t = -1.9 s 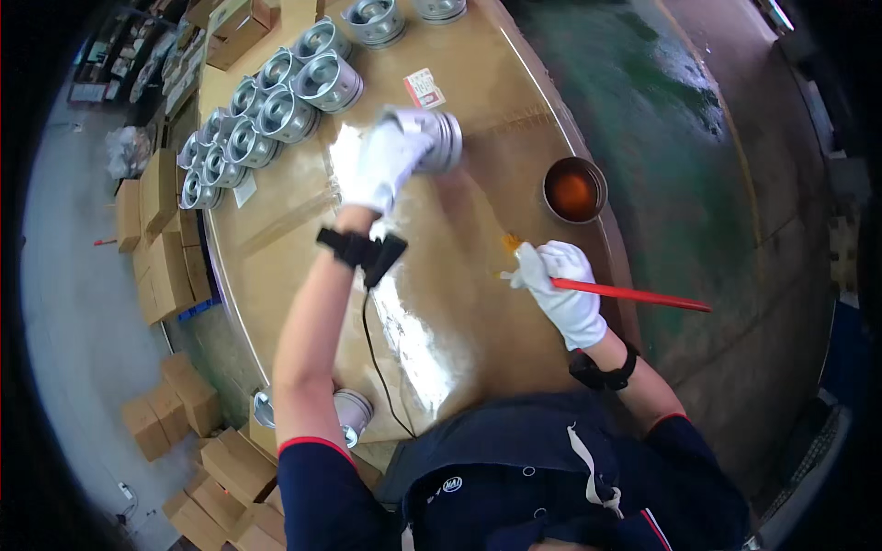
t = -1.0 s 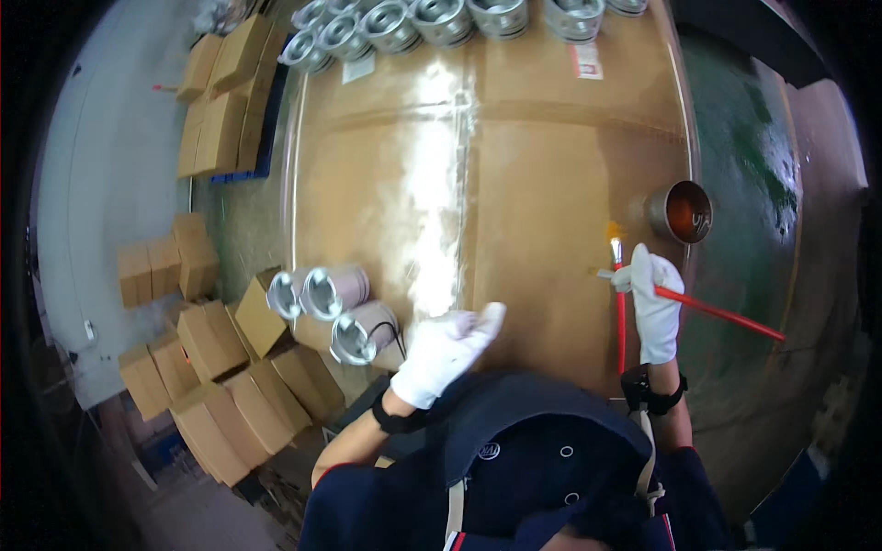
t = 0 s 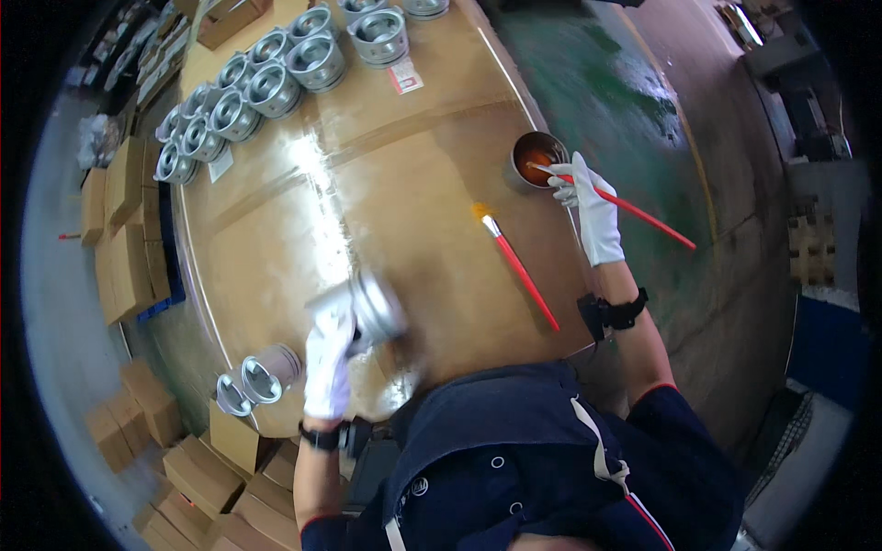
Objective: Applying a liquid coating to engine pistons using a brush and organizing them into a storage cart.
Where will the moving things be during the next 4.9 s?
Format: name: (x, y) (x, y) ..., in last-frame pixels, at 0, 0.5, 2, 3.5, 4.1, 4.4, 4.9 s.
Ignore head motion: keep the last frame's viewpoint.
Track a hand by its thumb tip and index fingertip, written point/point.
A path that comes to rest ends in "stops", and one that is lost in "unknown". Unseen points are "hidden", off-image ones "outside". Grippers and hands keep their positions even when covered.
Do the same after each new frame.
silver engine piston: (358, 311) (429, 228) (435, 22) stops
silver engine piston: (271, 372) (271, 372) (271, 372) (306, 331) (346, 275) (345, 298) (311, 288)
thin red-handled brush: (616, 201) (570, 223) (592, 236) (607, 194) (497, 255) (494, 185) (494, 286)
left hand: (347, 316)/(356, 306) (380, 223)/(413, 205) (452, 89)/(437, 79) (293, 325)/(300, 312) (322, 272)/(349, 248) (326, 284)/(349, 260) (322, 270)/(329, 267)
right hand: (576, 157)/(554, 171) (518, 181)/(493, 217) (519, 227)/(524, 201) (574, 161)/(555, 171) (430, 221)/(420, 256) (427, 179)/(423, 224) (405, 285)/(420, 307)

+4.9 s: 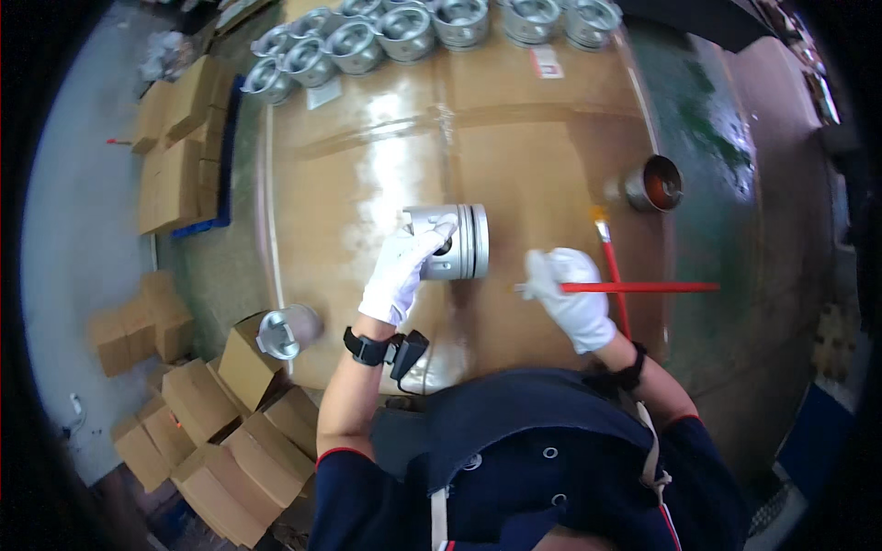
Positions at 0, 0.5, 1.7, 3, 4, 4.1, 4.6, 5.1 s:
silver engine piston: (448, 241) (271, 126) (265, 121) stops
silver engine piston: (289, 331) (289, 331) (314, 313) (473, 257) (309, 100) stops
thin red-handled brush: (613, 288) (647, 257) (705, 238) (612, 298) (618, 292) (633, 297) (645, 280) (645, 280)
left hand: (445, 226)/(447, 224) (290, 117)/(279, 123) (323, 316)/(309, 309) (478, 259)/(475, 251) (367, 197)/(353, 202) (424, 302)/(411, 303) (536, 397)/(519, 400) (560, 411)/(537, 409)
right hand: (530, 264)/(534, 289) (591, 224)/(585, 257) (688, 194)/(666, 199) (511, 271)/(519, 265) (584, 249)/(584, 240) (625, 259)/(618, 239) (610, 304)/(604, 290) (605, 397)/(601, 388)

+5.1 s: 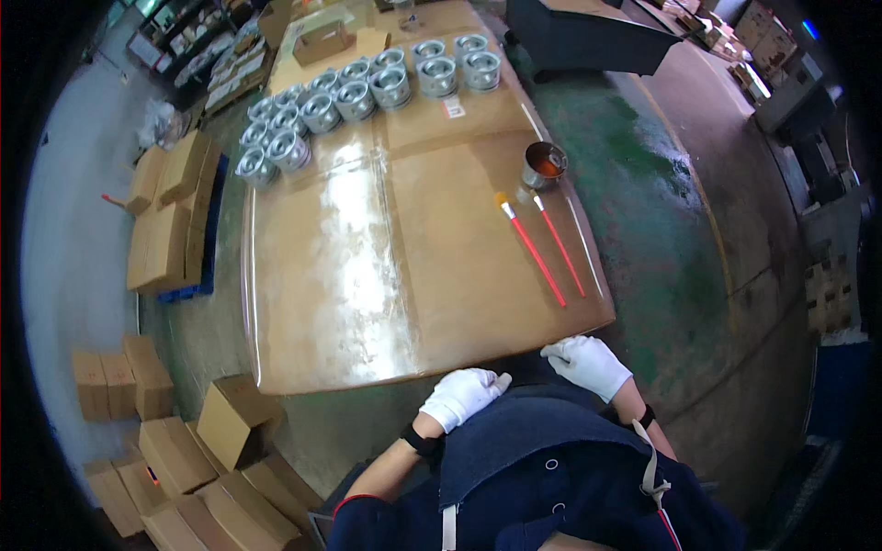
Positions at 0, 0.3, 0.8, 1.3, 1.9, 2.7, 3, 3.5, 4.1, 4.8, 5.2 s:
left hand: (510, 378)/(492, 389) (541, 357)/(519, 370) (519, 413)/(509, 415) unknown
right hand: (554, 356)/(549, 351) (597, 350)/(591, 345) (699, 300)/(694, 299) (684, 247)/(677, 248) (635, 131)/(628, 136) (517, 57)/(515, 62) (533, 86)/(529, 95) (675, 197)/(667, 208) (697, 341)/(690, 348) (603, 505)/(595, 500) (485, 530)/(480, 522)

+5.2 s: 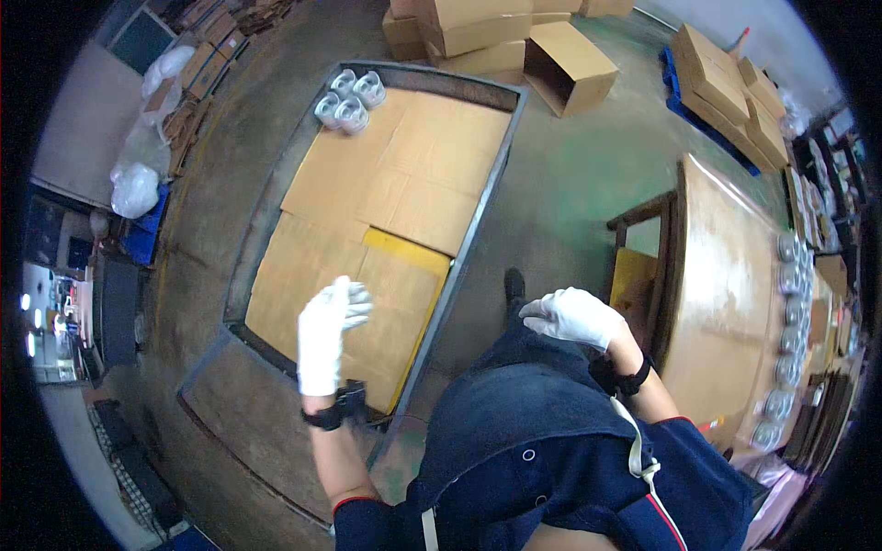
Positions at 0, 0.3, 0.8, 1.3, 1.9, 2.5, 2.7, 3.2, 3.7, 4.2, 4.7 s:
pair of silver pistons: (340, 113) (340, 113) (340, 113) (338, 109) (344, 131) (392, 221) (372, 221) (432, 196) (647, 171) (736, 263) (754, 266)
pair of silver pistons: (357, 88) (357, 88) (357, 88) (357, 88) (360, 98) (376, 96) (420, 103) (669, 174) (724, 330) (748, 341) (759, 334)
left hand: (340, 281)/(356, 289) (184, 221)/(196, 235) (171, 89)/(169, 97) (343, 108)/(342, 114) (347, 131)/(347, 130) (399, 234)/(387, 220) (379, 235)/(376, 222) (406, 196)/(416, 180) (621, 173)/(639, 177) (725, 265)/(723, 276) (676, 199)/(678, 195)
right hand: (532, 322)/(530, 314) (552, 191)/(548, 189) (465, 49)/(466, 53) (385, 86)/(386, 87) (358, 104)/(354, 104) (379, 97)/(376, 95) (433, 106)/(430, 104) (664, 183)/(655, 171) (721, 326)/(719, 319) (741, 330)/(745, 328) (713, 249)/(708, 240)

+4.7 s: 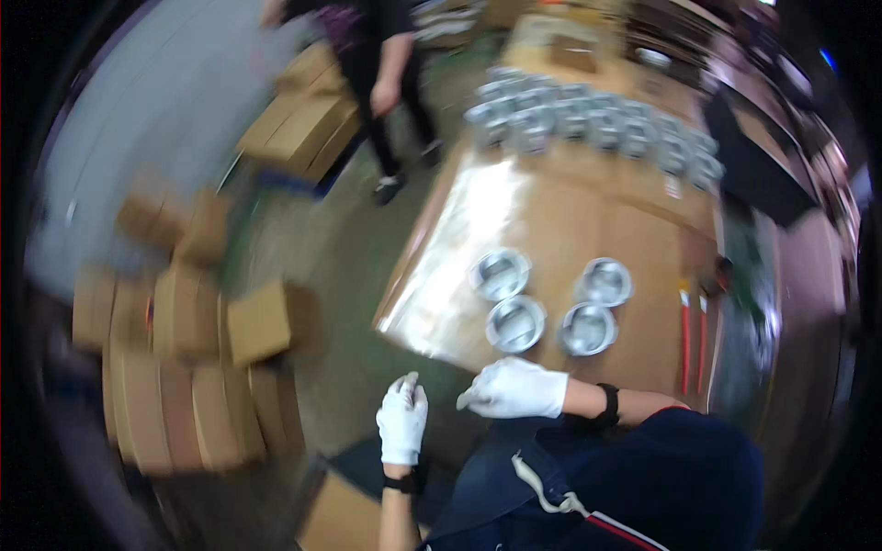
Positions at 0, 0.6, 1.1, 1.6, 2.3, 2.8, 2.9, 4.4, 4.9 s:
notched brown cardboard sheet: (342, 517) (342, 517) (342, 517) (342, 517) (342, 517) (342, 517) (342, 517) outside outside
left hand: (420, 390)/(416, 378) (517, 545)/(523, 541) (494, 519)/(499, 515) (487, 520)/(493, 517) (495, 523)/(502, 517) (487, 519)/(497, 512) (485, 520)/(495, 513) (464, 524)/(469, 515) outside/(473, 548)
right hand: (477, 406)/(466, 403) (394, 540)/(390, 534) outside outside outside outside outside (353, 497)/(353, 493) (321, 497)/(319, 482)

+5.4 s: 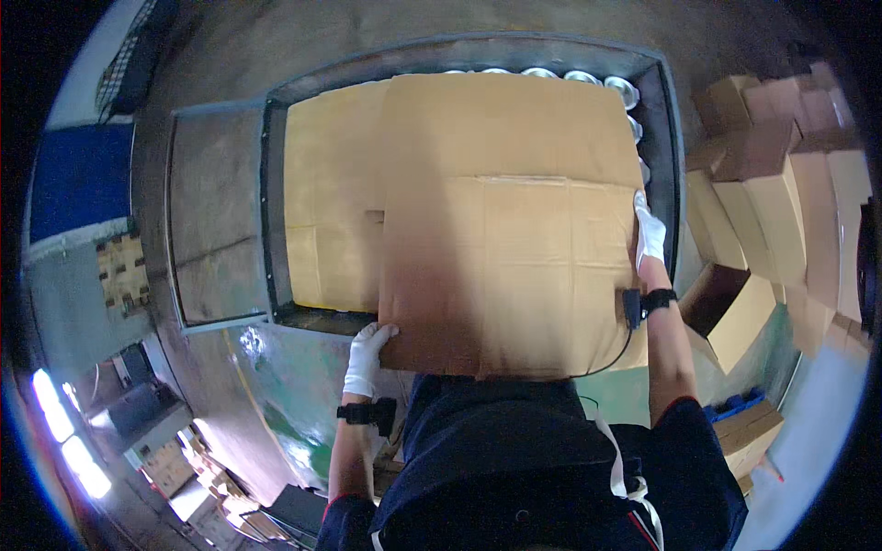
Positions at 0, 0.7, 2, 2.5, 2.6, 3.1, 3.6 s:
notched brown cardboard sheet: (510, 220) (361, 214) (363, 195) (322, 208) (321, 208) (248, 267) (193, 382)
yellow-edged cardboard sheet: (331, 200) (331, 200) (371, 73) (265, 97) (242, 99) (135, 231) (114, 374)
left hand: (390, 329)/(393, 328) (306, 316)/(308, 317) (297, 251)/(303, 265) (249, 292)/(275, 306) (240, 300)/(268, 310) (227, 387)/(249, 388) (240, 450)/(252, 443)
right hand: (636, 190)/(629, 196) (488, 187)/(503, 200) (495, 205)/(497, 203) (489, 210)/(488, 210) (508, 210)/(504, 197) (383, 207)/(391, 190) (187, 312)/(202, 293)

